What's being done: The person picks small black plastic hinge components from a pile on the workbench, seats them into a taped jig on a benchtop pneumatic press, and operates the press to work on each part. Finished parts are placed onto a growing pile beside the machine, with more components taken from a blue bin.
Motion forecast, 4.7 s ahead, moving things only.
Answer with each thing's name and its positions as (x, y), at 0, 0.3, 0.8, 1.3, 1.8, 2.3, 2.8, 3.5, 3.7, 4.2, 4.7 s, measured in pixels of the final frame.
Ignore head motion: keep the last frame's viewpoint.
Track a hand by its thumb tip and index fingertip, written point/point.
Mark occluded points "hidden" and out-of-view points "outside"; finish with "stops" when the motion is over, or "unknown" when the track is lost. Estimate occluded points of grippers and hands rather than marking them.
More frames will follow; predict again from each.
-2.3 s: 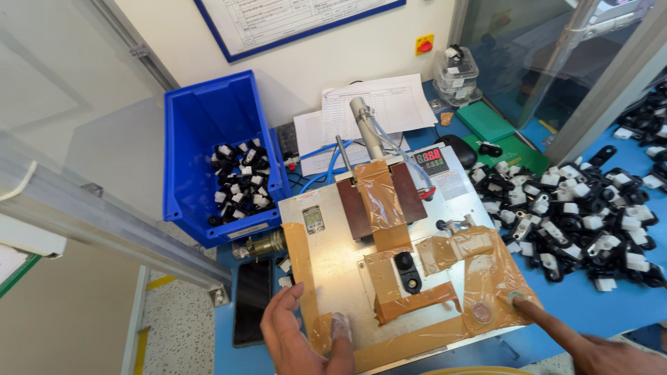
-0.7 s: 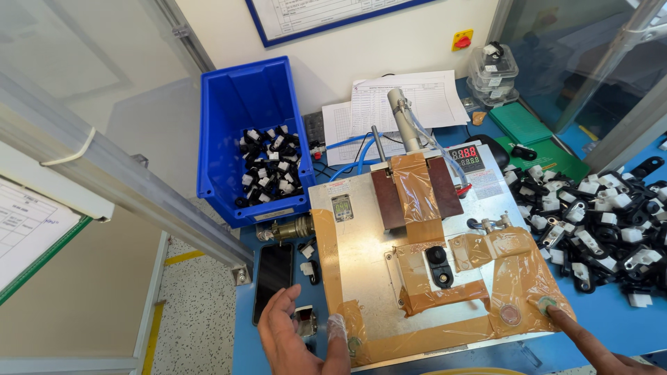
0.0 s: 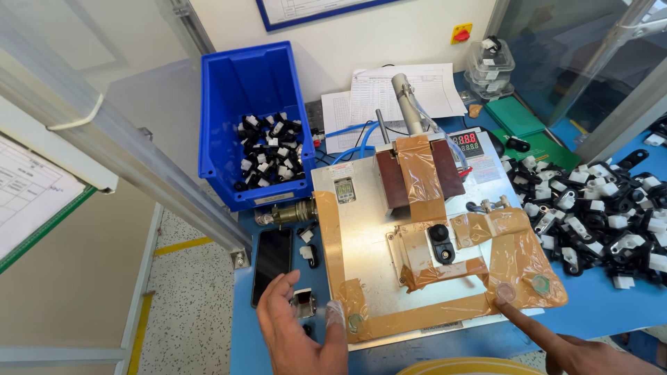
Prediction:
black plastic part with white connector: (441, 245) (441, 245) (441, 245) (443, 243) (551, 269) (541, 363) (509, 323) (448, 247) (448, 248) (447, 247) (443, 246)
left hand: (331, 314)/(291, 275) (326, 322)/(285, 280) (347, 319)/(302, 281) (369, 316)/(320, 281) (372, 315)/(328, 277) (370, 322)/(321, 283) (370, 323)/(322, 281) (377, 328)/(326, 280) (378, 328)/(328, 281) (379, 322)/(329, 274) (374, 319)/(326, 271)
right hand: (538, 369)/(506, 298) (542, 373)/(517, 295) (524, 290)/(537, 265) (445, 231)/(459, 222) (568, 269)/(570, 255) (543, 365)/(523, 287) (545, 363)/(535, 289) (466, 237)/(477, 229) (462, 238)/(475, 231) (459, 238)/(467, 227) (448, 236)/(456, 226)

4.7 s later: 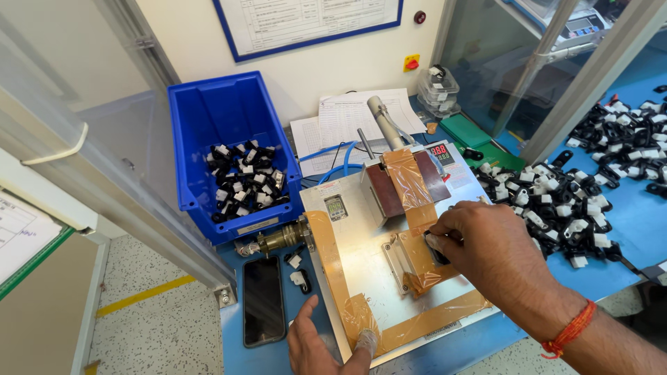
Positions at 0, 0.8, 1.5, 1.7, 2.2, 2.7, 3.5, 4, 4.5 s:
black plastic part with white connector: hidden hidden hidden hidden hidden hidden hidden (438, 207) (510, 299)
left hand: (365, 340)/(309, 298) (359, 334)/(305, 276) (368, 317)/(311, 267) (365, 317)/(307, 274) (371, 305)/(309, 271) (393, 265)/(322, 221) (382, 261)/(309, 203) (380, 267)/(303, 213) (383, 263)/(314, 207)
right hand: (430, 243)/(435, 233) (527, 357)/(524, 281) unknown

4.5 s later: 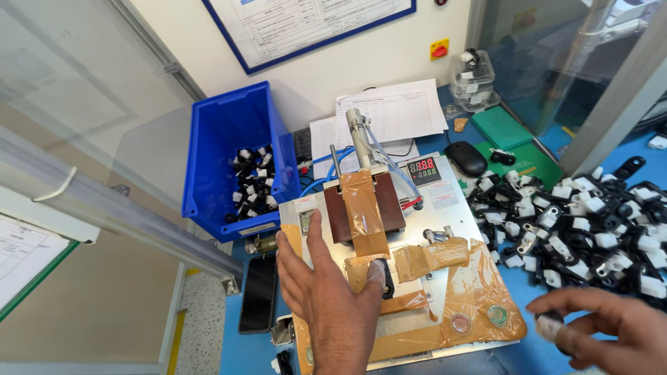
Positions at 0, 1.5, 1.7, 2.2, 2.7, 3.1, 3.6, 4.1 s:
black plastic part with white connector: (385, 279) (390, 269) (393, 268) (315, 269) (292, 258) hidden hidden hidden
black plastic part with white connector: (552, 326) (533, 374) (534, 371) (393, 279) (393, 278) outside (409, 286) (387, 279)
left hand: (377, 273)/(309, 214) (407, 276)/(391, 252) (408, 273)/(394, 251) (336, 265)/(322, 256) (304, 251)/(294, 247) (275, 218)/(252, 205) (365, 350)/(334, 339) (369, 357)/(340, 340)
right hand: (550, 328)/(540, 308) (562, 372)/(561, 367) (559, 370)/(564, 359) (427, 265)/(438, 252) (430, 265)/(440, 253) outside/(531, 318) (463, 284)/(479, 270) (422, 266)/(440, 261)

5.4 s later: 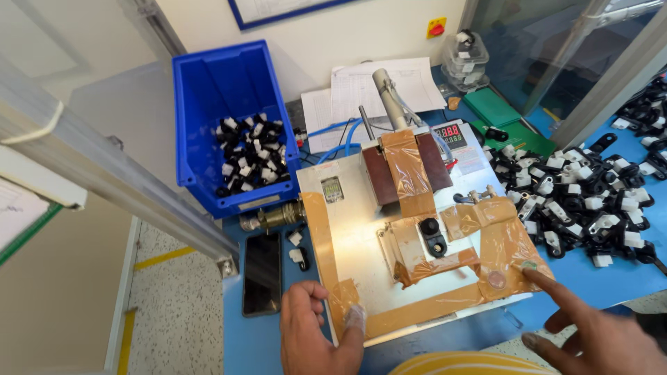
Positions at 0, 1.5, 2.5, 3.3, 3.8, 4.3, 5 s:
black plastic part with white connector: hidden hidden (530, 223) (544, 254) (534, 319) (541, 328) (521, 313)
left hand: (357, 313)/(322, 292) (391, 260)/(353, 243) (393, 245)/(359, 227) (389, 247)/(356, 229) (393, 263)/(360, 243) (402, 259)/(377, 233) (422, 241)/(409, 229)
right hand: (526, 337)/(533, 275) (527, 338)/(503, 286) (524, 232)/(528, 209) (537, 262)/(535, 245) (531, 323)/(504, 279) (530, 329)/(518, 288) (524, 311)/(528, 290)

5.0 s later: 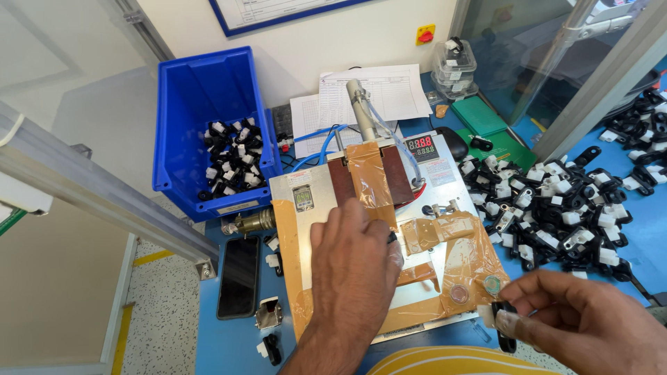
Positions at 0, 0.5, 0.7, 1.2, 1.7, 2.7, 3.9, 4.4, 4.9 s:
black plastic part with white connector: (393, 243) (290, 252) (295, 298) hidden hidden hidden hidden hidden hidden
black plastic part with white connector: (502, 324) (415, 247) (424, 247) (422, 240) (422, 240) (412, 248) (390, 252) stops
left hand: (397, 249)/(385, 237) (307, 249)/(285, 235) (308, 292)/(289, 275) (237, 126)/(213, 121) (344, 328)/(315, 325) (332, 299)/(299, 288) (357, 288)/(324, 272) (361, 290)/(326, 275) (365, 288)/(332, 272)
right hand: (503, 323)/(510, 301) (409, 247)/(420, 235) (418, 247)/(426, 237) (442, 263)/(457, 236) (492, 340)/(491, 287) (424, 248)/(453, 250) (511, 367)/(508, 296) (523, 352)/(499, 296) (525, 355)/(498, 298)

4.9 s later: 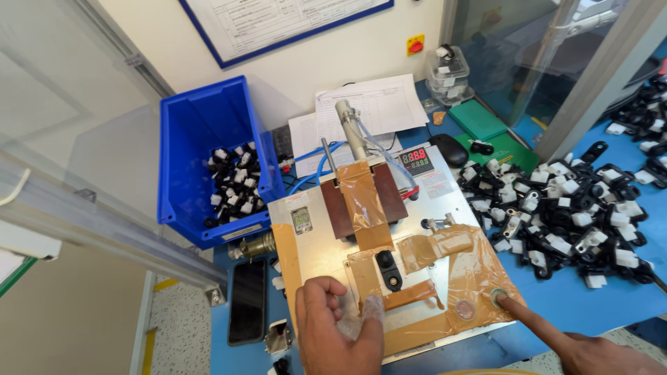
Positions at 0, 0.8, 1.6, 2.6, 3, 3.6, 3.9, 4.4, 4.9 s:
black plastic part with white connector: (389, 270) (389, 270) (389, 270) (389, 270) (389, 270) (389, 270) (389, 270) (388, 267) (282, 258)
black plastic part with white connector: hidden hidden (541, 223) (535, 297) (515, 347) (560, 369) (531, 349) (515, 339) (417, 269)
left hand: (374, 305)/(340, 290) (375, 263)/(328, 255) (366, 271)/(330, 256) (337, 283)/(313, 266) (344, 284)/(317, 270) (364, 293)/(331, 276) (372, 288)/(349, 262) (399, 271)/(380, 248) (311, 261)/(288, 243)
right hand: (554, 363)/(519, 303) (546, 306)/(558, 285) (532, 231)/(561, 212) (531, 273)/(521, 286) (511, 342)/(488, 297) (537, 364)/(505, 289) (531, 350)/(519, 309) (528, 339)/(523, 326) (423, 271)/(434, 262)

